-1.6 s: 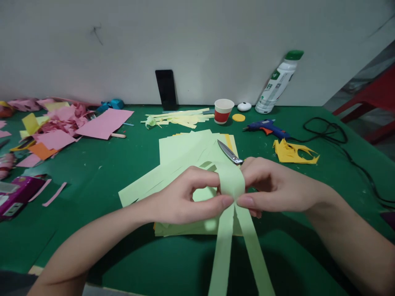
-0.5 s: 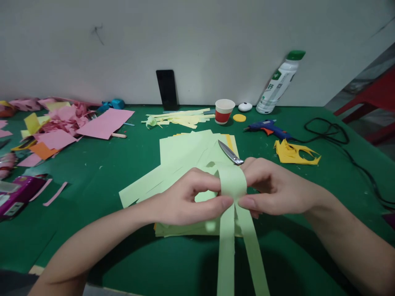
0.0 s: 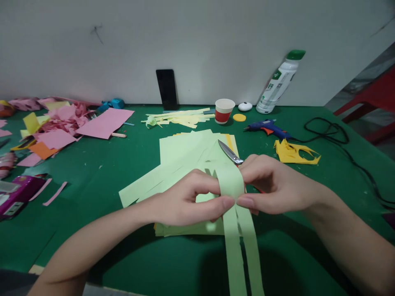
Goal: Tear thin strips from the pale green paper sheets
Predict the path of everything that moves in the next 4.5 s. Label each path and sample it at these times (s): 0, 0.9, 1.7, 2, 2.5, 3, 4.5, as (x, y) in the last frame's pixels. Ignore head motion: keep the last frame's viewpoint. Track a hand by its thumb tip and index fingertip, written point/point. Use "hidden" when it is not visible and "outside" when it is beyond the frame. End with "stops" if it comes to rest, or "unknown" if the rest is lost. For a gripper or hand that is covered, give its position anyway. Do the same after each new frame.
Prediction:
pale green paper strip: (235, 197) (231, 199) (232, 196) (230, 191) (230, 195) (230, 203) (218, 165)
left hand: (233, 202)/(224, 221) (232, 196)/(221, 218) (232, 197)/(229, 217) (231, 197)/(225, 215) (227, 195)/(232, 215) (226, 197)/(229, 215) (230, 171)/(224, 191)
right hand: (232, 205)/(252, 213) (231, 202)/(235, 212) (230, 201)/(239, 211) (230, 201)/(246, 211) (229, 198)/(248, 208) (229, 197)/(247, 208) (217, 178)/(226, 152)

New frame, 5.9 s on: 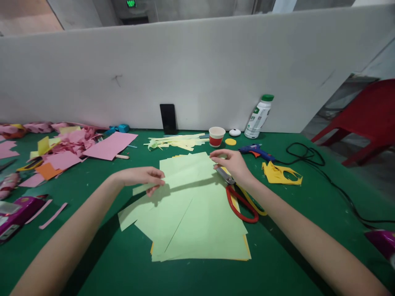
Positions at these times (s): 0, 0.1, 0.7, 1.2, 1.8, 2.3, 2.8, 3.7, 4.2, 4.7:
pale green paper strip: (178, 173) (170, 165) (165, 165) stops
pale green paper strip: hidden hidden hidden (180, 184) (195, 202) (208, 207) (196, 206) (199, 216) (202, 213) (191, 216)
left hand: (167, 185)/(157, 187) (154, 176)/(147, 179) (179, 186)/(177, 188) (189, 186)/(186, 176) (194, 219)/(204, 215) (246, 195)/(254, 198) (232, 192)/(236, 196) (223, 190)/(229, 192) (225, 187)/(230, 192) (228, 188)/(232, 198)
right hand: (210, 155)/(209, 154) (197, 149)/(197, 146) unknown

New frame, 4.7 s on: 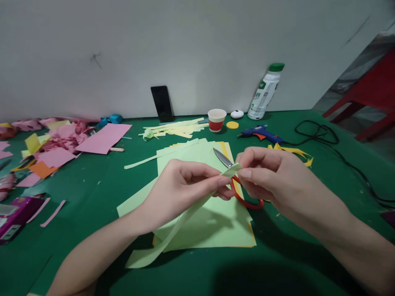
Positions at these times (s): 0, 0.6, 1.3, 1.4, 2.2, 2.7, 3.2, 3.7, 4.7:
pale green paper strip: (184, 219) (183, 237) (196, 224) (202, 217) (216, 180) (221, 182) (219, 181) (221, 176) (233, 160)
left hand: (231, 181)/(236, 193) (239, 205)/(241, 219) (235, 196)/(235, 213) (233, 195)/(232, 214) (225, 181)/(210, 203) (229, 186)/(229, 211) (230, 186)/(228, 211) (225, 182)/(228, 201) (225, 181)/(219, 191)
right hand: (233, 170)/(242, 178) (231, 192)/(250, 206) (244, 169)/(275, 184) (253, 162)/(283, 175) (255, 127)/(260, 157) (227, 176)/(228, 179) (256, 136)/(265, 135) (226, 179)/(224, 176) (249, 145)/(253, 147)

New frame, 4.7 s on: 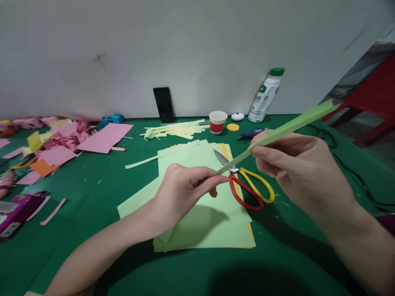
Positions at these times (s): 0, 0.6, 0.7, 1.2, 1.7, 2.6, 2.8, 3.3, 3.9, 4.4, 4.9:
pale green paper strip: (236, 161) (251, 149) (258, 152) (254, 144) (256, 145) (266, 124) (266, 123) (284, 126) (292, 119) (273, 162) (319, 209)
left hand: (228, 181)/(221, 191) (224, 176)/(220, 190) (226, 180)/(221, 194) (228, 182)/(225, 200) (232, 185)/(236, 210) (233, 184)/(239, 206) (236, 187)/(241, 208) (237, 187)/(244, 212) (219, 169)/(230, 157) (215, 172)/(222, 170) (220, 183)/(222, 186)
right hand: (251, 146)/(255, 149) (225, 175)/(223, 172) (224, 176)/(225, 176) (245, 147)/(254, 154) (254, 139)/(273, 154) (225, 177)/(227, 177) (229, 174)/(229, 174) (256, 147)/(263, 153) (259, 136)/(282, 150) (236, 172)/(232, 165) (232, 184)/(227, 195)

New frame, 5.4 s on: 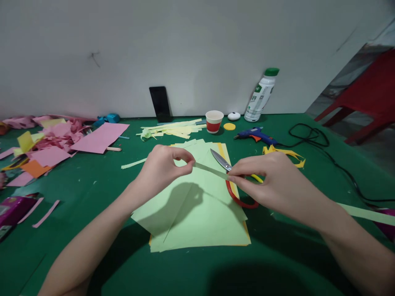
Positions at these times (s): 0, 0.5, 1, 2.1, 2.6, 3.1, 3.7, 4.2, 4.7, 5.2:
pale green paper strip: (287, 193) (264, 191) (255, 191) (218, 177) (215, 183) (214, 186) (213, 181) (210, 187) (218, 185) (216, 187)
left hand: (189, 163)/(191, 167) (216, 184)/(222, 187) (207, 180)/(211, 185) (206, 175)/(207, 183) (202, 180)/(202, 189) (209, 182)/(212, 194) (193, 172)/(190, 182) (206, 185)/(208, 192) (208, 186)/(208, 197) (198, 184)/(193, 196)
right hand: (234, 174)/(233, 189) (221, 182)/(222, 193) (222, 180)/(220, 191) (221, 175)/(220, 179) (209, 179)/(209, 184) (213, 183)/(214, 190) (219, 183)/(223, 191) (209, 181)/(209, 191) (216, 181)/(214, 191) (229, 187)/(233, 198)

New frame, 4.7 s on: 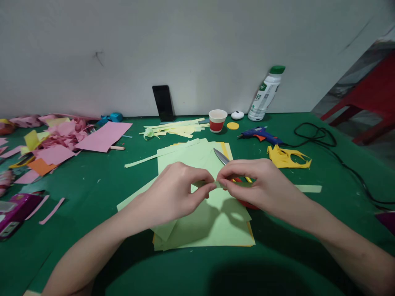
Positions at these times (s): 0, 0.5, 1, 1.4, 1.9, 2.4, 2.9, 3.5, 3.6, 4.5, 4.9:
pale green paper strip: (225, 185) (223, 187) (215, 193) (204, 183) (205, 175) (205, 182) (200, 187) (199, 189) (199, 189) (200, 192) (202, 189)
left hand: (215, 186)/(215, 197) (204, 184)/(199, 196) (220, 190)/(217, 198) (205, 180)/(197, 192) (188, 173)/(182, 182) (216, 181)/(215, 187) (226, 190)/(226, 202) (231, 190)/(234, 196) (230, 191)/(234, 197) (228, 193)/(229, 203) (221, 189)/(221, 201)
right hand: (222, 181)/(221, 191) (236, 187)/(241, 198) (222, 190)/(221, 201) (238, 184)/(240, 195) (257, 177)/(265, 188) (243, 185)/(244, 192) (233, 187)/(234, 196) (230, 190)/(232, 196) (231, 191)/(229, 195) (230, 187)/(229, 198) (235, 182)/(236, 189)

